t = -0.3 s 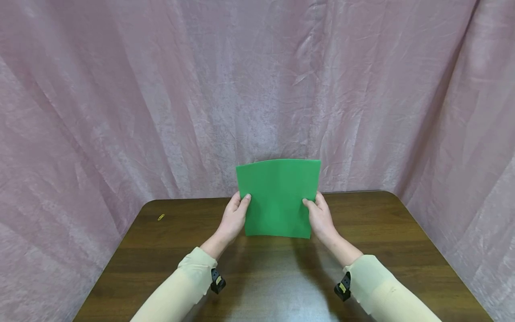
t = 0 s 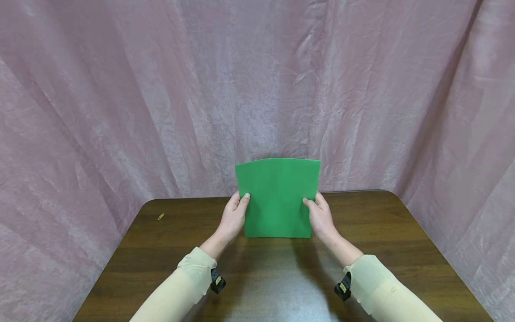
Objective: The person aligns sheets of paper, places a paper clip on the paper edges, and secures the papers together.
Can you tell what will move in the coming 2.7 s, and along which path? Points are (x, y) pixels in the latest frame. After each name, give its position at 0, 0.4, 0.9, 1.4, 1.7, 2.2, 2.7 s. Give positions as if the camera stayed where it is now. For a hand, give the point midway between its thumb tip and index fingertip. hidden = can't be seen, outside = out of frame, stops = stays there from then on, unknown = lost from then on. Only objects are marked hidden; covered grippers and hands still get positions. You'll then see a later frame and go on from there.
right hand: (300, 195) (299, 197) (298, 204) (295, 225) (296, 219) (299, 185) (298, 162)

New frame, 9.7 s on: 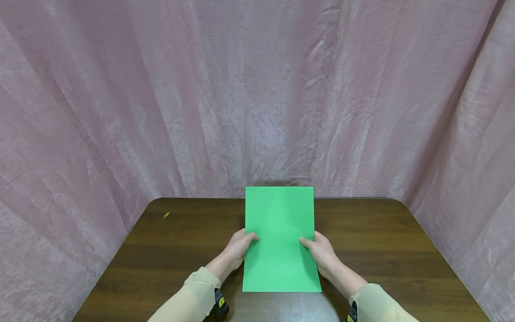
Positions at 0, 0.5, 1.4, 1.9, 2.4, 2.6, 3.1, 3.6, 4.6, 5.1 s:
left hand: (255, 232) (256, 230) (243, 227) (209, 221) (182, 222) (176, 225) unknown

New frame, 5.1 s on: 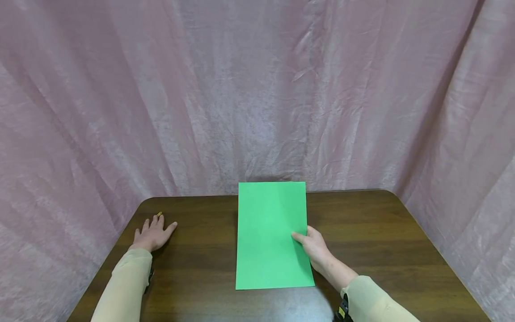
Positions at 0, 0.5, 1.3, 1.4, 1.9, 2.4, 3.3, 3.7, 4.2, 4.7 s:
yellow paper clip: (159, 214) (160, 215) (169, 218) (171, 218) (184, 220) (196, 222) (210, 232) (214, 238) stops
left hand: (168, 219) (169, 221) (176, 225) (178, 225) (188, 229) (199, 233) (210, 242) (213, 248) (212, 243) (212, 238)

